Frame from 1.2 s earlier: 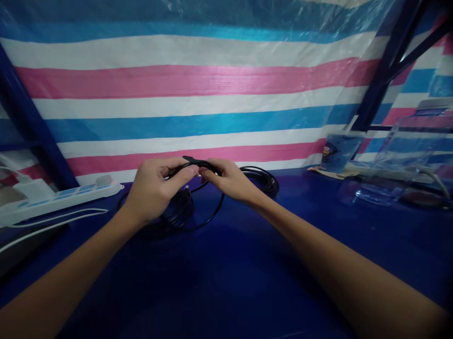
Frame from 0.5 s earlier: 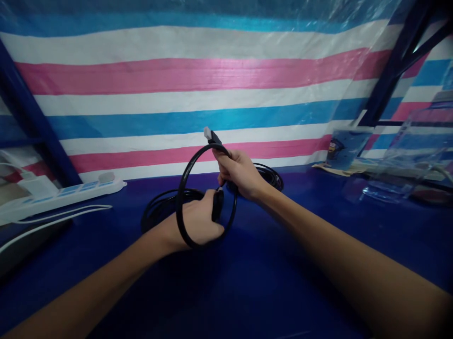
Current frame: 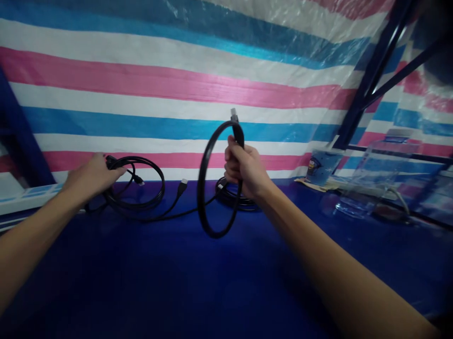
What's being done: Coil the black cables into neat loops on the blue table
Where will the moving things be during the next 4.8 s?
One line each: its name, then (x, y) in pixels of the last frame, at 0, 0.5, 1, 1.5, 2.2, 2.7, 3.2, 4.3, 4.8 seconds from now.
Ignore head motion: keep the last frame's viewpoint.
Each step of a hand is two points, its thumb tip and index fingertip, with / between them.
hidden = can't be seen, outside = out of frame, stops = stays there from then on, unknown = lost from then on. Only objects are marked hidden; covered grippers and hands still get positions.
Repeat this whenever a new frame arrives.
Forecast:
black HDMI cable: (219, 179) (248, 162) (283, 162) (206, 235) (209, 261) (233, 177) (233, 147) hidden hidden
black HDMI cable: (136, 184) (133, 181) (100, 172) (119, 177) (132, 206) (139, 199) (147, 190) hidden (83, 189)
left hand: (134, 164)/(119, 162) (125, 157)/(117, 162) (78, 137)/(84, 132) (158, 208)/(166, 206) (128, 198)/(135, 197) unknown
right hand: (224, 135)/(230, 159) (248, 126)/(245, 147) (265, 138)/(262, 145) (198, 190)/(191, 196) (207, 225)/(212, 224) (246, 143)/(267, 160) (258, 111)/(275, 131) unknown

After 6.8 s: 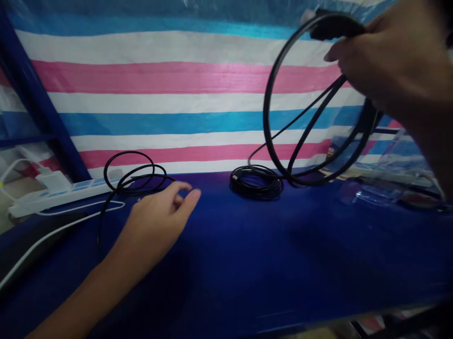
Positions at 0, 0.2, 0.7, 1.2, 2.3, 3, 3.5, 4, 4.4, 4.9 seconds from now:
black HDMI cable: (319, 108) (316, 115) (351, 154) (278, 166) (232, 192) (230, 195) (264, 169) (270, 191) (276, 191) (272, 191)
left hand: (200, 195)/(193, 198) (235, 164)/(231, 179) (250, 184)/(253, 187) (199, 148)/(205, 146) (227, 173)/(225, 170) (225, 161)/(222, 162) (230, 161)/(226, 161) (271, 173)/(267, 176) (271, 167)/(259, 184) (267, 180)/(259, 184)
right hand: (321, 50)/(317, 75) (323, 59)/(320, 86) (327, 80)/(349, 96) (281, 121)/(281, 132) (238, 164)/(233, 162) (238, 169)/(240, 169) (268, 151)/(264, 156) (277, 172)/(268, 173) (294, 180)/(281, 160) (287, 179)/(282, 176)

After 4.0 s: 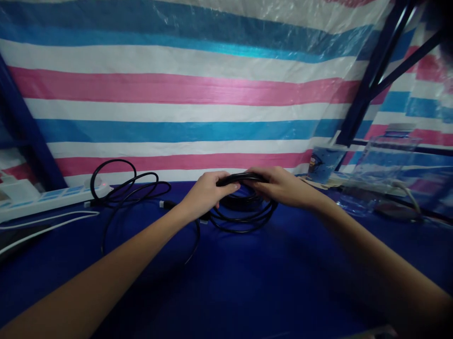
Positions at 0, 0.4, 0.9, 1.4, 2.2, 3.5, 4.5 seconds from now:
black HDMI cable: (242, 201) (250, 201) (245, 201) (248, 196) (254, 197) (242, 188) (240, 185)
left hand: (242, 183)/(239, 185) (241, 177)/(231, 193) (238, 189)/(233, 194) (238, 199)/(230, 203) (250, 182)/(237, 190) (237, 179)/(222, 176) (236, 179)/(234, 178)
right hand: (248, 182)/(241, 182) (265, 190)/(256, 169) (259, 189)/(256, 186) (260, 196)/(259, 190) (261, 184)/(262, 187) (249, 180)/(259, 183) (246, 176)/(244, 176)

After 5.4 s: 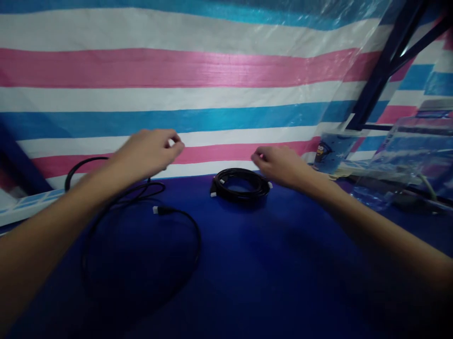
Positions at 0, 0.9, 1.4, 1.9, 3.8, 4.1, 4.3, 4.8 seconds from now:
black HDMI cable: (134, 221) (133, 244) (142, 210) (140, 181) (268, 205) (298, 199) (288, 193) (174, 238)
left hand: (184, 148)/(181, 153) (151, 230)/(160, 210) (140, 181)/(132, 169) (123, 160)/(120, 156) (49, 166)/(22, 162) (51, 184)/(27, 173) (68, 171)/(68, 164) (187, 184)/(185, 198)
right hand: (248, 160)/(254, 169) (167, 205)/(162, 192) (166, 174)/(172, 193) (178, 171)/(166, 176) (275, 175)/(270, 178) (316, 155)/(297, 165) (302, 138)/(284, 148) (184, 197)/(173, 182)

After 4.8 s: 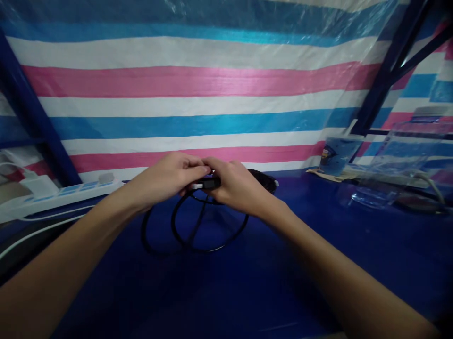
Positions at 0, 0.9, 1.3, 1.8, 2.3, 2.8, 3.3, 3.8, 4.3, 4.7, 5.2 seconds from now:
black HDMI cable: (202, 212) (224, 150) (217, 190) (224, 205) (235, 197) (222, 202) (232, 207) (226, 195) (222, 197) (223, 197) (226, 207)
left hand: (212, 171)/(209, 183) (215, 203)/(223, 181) (192, 174)/(195, 176) (213, 178)/(214, 191) (218, 168)/(224, 195) (214, 204)/(201, 210) (194, 170)/(204, 179) (247, 205)/(237, 183) (220, 207)/(201, 229) (218, 184)/(202, 205) (226, 197)/(218, 204)
right hand: (207, 184)/(198, 172) (240, 146)/(245, 159) (223, 168)/(233, 165) (231, 172)/(234, 179) (247, 167)/(237, 158) (225, 194)/(237, 198) (237, 181)/(236, 188) (238, 178)/(237, 181) (228, 195)/(233, 201) (226, 190)/(229, 201) (223, 205)/(234, 217)

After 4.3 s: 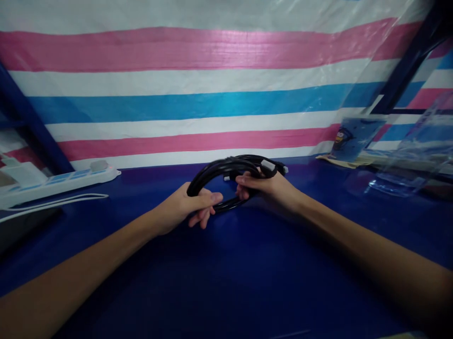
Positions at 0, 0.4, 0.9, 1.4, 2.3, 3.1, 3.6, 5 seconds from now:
black HDMI cable: (226, 184) (228, 182) (232, 194) (228, 184) (236, 187) (205, 149) (235, 189) (232, 188)
left hand: (224, 195)/(202, 219) (223, 166)/(203, 191) (233, 183)/(221, 191) (221, 174)/(188, 188) (238, 183)/(207, 202) (175, 135)/(161, 166) (226, 171)/(193, 192) (218, 164)/(197, 181)
right hand: (234, 181)/(240, 188) (231, 174)/(234, 188) (228, 192)/(241, 206) (233, 183)/(242, 197) (231, 193)/(246, 206) (255, 142)/(243, 149) (240, 166)/(245, 171) (239, 172)/(243, 177)

